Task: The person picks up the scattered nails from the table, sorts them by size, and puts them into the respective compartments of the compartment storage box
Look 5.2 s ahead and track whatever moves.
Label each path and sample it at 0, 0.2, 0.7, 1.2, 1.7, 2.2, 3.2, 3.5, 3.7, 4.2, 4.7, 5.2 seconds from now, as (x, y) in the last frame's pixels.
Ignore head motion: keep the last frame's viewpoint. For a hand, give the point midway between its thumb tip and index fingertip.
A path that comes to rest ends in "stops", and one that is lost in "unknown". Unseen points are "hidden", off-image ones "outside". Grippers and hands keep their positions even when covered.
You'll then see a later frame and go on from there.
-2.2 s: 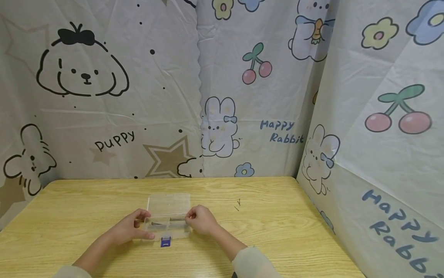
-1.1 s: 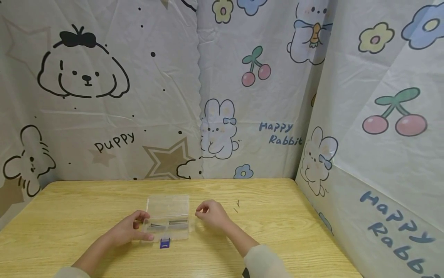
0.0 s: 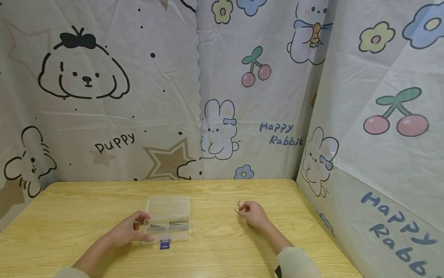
small metal nail: (236, 211) (236, 211) (237, 211) (236, 211) (232, 210) (223, 211) (207, 216) (204, 218) (199, 218) (188, 223) (177, 228) (174, 230)
right hand: (238, 210) (239, 210) (237, 210) (238, 210) (234, 210) (225, 210) (210, 215) (206, 216) (202, 218) (191, 222) (180, 226) (176, 229)

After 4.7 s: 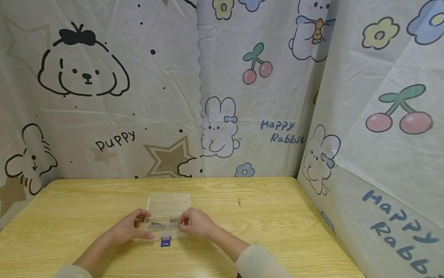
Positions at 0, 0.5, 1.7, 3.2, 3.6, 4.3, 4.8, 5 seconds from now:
right hand: (180, 224) (177, 227) (186, 219) (238, 203) stops

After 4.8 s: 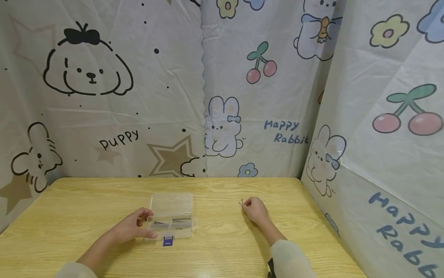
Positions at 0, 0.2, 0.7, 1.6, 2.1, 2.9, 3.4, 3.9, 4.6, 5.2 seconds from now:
small metal nail: (241, 204) (241, 204) (234, 205) (218, 210) (209, 214) (195, 221) (189, 225) (187, 226) (187, 226) hidden
right hand: (243, 204) (242, 205) (236, 205) (220, 210) (210, 212) (198, 220) (191, 224) (191, 225) (190, 225) (202, 215)

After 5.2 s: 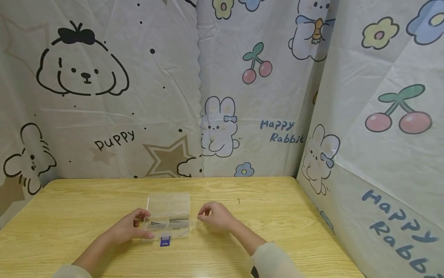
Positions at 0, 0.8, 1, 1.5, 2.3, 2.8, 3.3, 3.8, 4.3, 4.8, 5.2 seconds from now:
small metal nail: (239, 201) (239, 201) (239, 201) (239, 201) (240, 200) (240, 201) (238, 201) (231, 201) (222, 204) (212, 208) (203, 214)
right hand: (199, 215) (233, 203) (237, 201) (241, 200) (239, 201) (242, 202) (240, 202) (232, 201) (224, 204) (214, 208) (205, 213)

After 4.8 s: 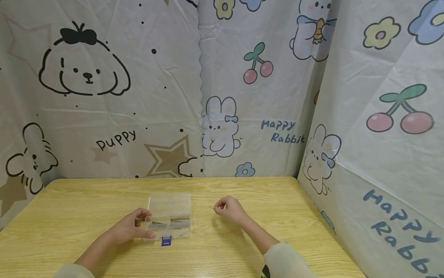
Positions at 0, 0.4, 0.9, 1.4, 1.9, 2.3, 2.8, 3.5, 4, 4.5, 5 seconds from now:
small metal nail: (213, 208) (204, 214) (193, 220) (183, 224) (177, 227) (175, 228) (175, 227) hidden hidden hidden hidden
left hand: (154, 222) (155, 222) (155, 222) (155, 222) (154, 222) (155, 222) (155, 222) (155, 222) (152, 210) (163, 177) (184, 188)
right hand: (215, 208) (206, 213) (195, 219) (186, 222) (180, 225) (179, 226) (179, 227) (184, 217) (216, 196) (223, 172) unknown

